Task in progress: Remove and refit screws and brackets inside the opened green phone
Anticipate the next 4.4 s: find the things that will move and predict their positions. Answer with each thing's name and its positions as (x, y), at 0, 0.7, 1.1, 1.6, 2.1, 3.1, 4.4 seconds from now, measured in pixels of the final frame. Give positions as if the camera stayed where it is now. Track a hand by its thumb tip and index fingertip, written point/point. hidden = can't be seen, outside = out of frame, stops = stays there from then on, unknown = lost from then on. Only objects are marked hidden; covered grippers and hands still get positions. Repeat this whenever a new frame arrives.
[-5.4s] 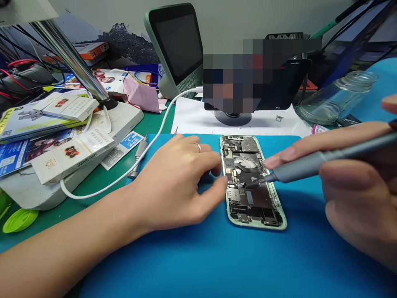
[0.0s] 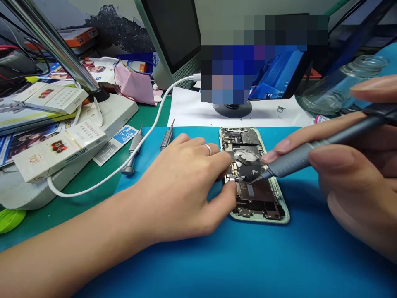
grey precision screwdriver: (326, 142) (327, 141) (332, 140) (338, 141) (337, 142) (325, 140) (321, 141)
left hand: (232, 181)/(214, 185) (235, 186)/(219, 187) (228, 188)/(230, 191) (233, 183)/(230, 190) (228, 187)/(234, 188) (239, 193)/(229, 202) (230, 187)/(231, 194)
right hand: (303, 150)/(346, 82) (302, 143)/(329, 78) (301, 141)/(336, 90) (309, 140)/(349, 75) unknown

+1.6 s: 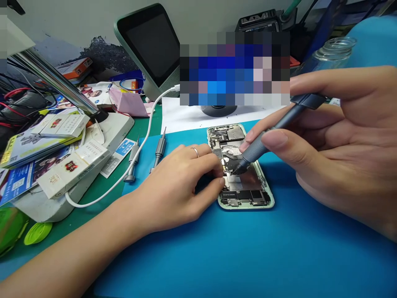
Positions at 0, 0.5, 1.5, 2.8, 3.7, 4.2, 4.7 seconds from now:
grey precision screwdriver: (279, 129) (278, 130) (276, 129) (276, 129) (271, 129) stops
left hand: (220, 177)/(219, 184) (215, 181)/(221, 181) (225, 185)/(218, 194) (217, 181)/(219, 187) (220, 177)/(221, 184) (224, 182)/(219, 189) (224, 178)/(218, 185)
right hand: (264, 131)/(268, 79) (260, 134)/(272, 79) (260, 136)/(276, 94) (258, 131)/(271, 93) (261, 134)/(267, 88) (261, 135)/(269, 89) (257, 136)/(263, 91)

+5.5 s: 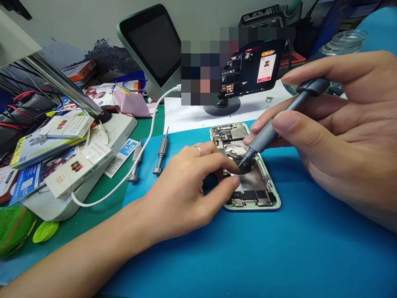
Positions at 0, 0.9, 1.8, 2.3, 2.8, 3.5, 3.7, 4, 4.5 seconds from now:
left hand: (236, 177)/(238, 178) (227, 171)/(236, 174) (227, 171)/(234, 180) (225, 172)/(234, 180) (229, 173)/(237, 178) (220, 180)/(223, 184) (221, 178)/(222, 184) (222, 178)/(222, 185) (226, 178)/(223, 188)
right hand: (266, 121)/(282, 79) (271, 117)/(288, 80) (270, 116)/(286, 80) (268, 120)/(285, 83) (265, 121)/(287, 86) (269, 118)/(284, 68) (268, 117)/(285, 68) (269, 120)/(286, 65) (271, 115)/(282, 70)

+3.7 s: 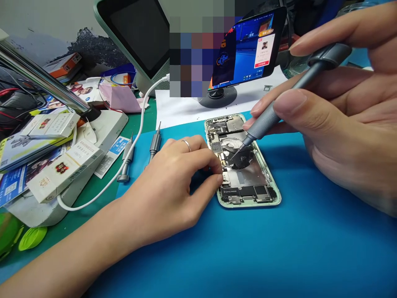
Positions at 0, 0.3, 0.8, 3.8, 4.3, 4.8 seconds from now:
grey precision screwdriver: (287, 98) (287, 98) (286, 99) hidden (271, 157) (264, 154)
left hand: (217, 174)/(218, 181) (218, 174)/(218, 182) (222, 174)/(219, 185) (218, 178)/(214, 175) stops

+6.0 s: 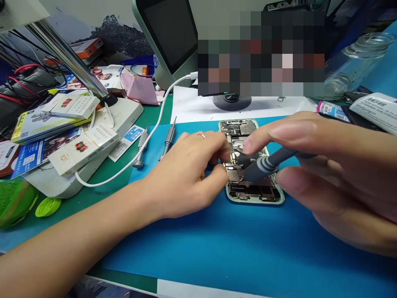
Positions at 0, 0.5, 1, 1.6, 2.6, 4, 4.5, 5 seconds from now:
grey precision screwdriver: (276, 160) (275, 160) (262, 174) (264, 165) (242, 123) (286, 108) (291, 103) (289, 101)
left hand: (221, 164)/(220, 167) (170, 105)/(180, 104) (182, 107)/(198, 107) (174, 103)/(189, 107) (143, 82)/(158, 83) (237, 151)/(225, 158) (238, 150)/(236, 153) (234, 144)/(236, 149)

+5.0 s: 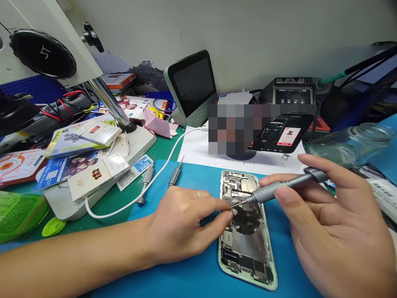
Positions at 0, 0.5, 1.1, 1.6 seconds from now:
right hand: (277, 185)/(295, 154) (268, 188)/(294, 155) stops

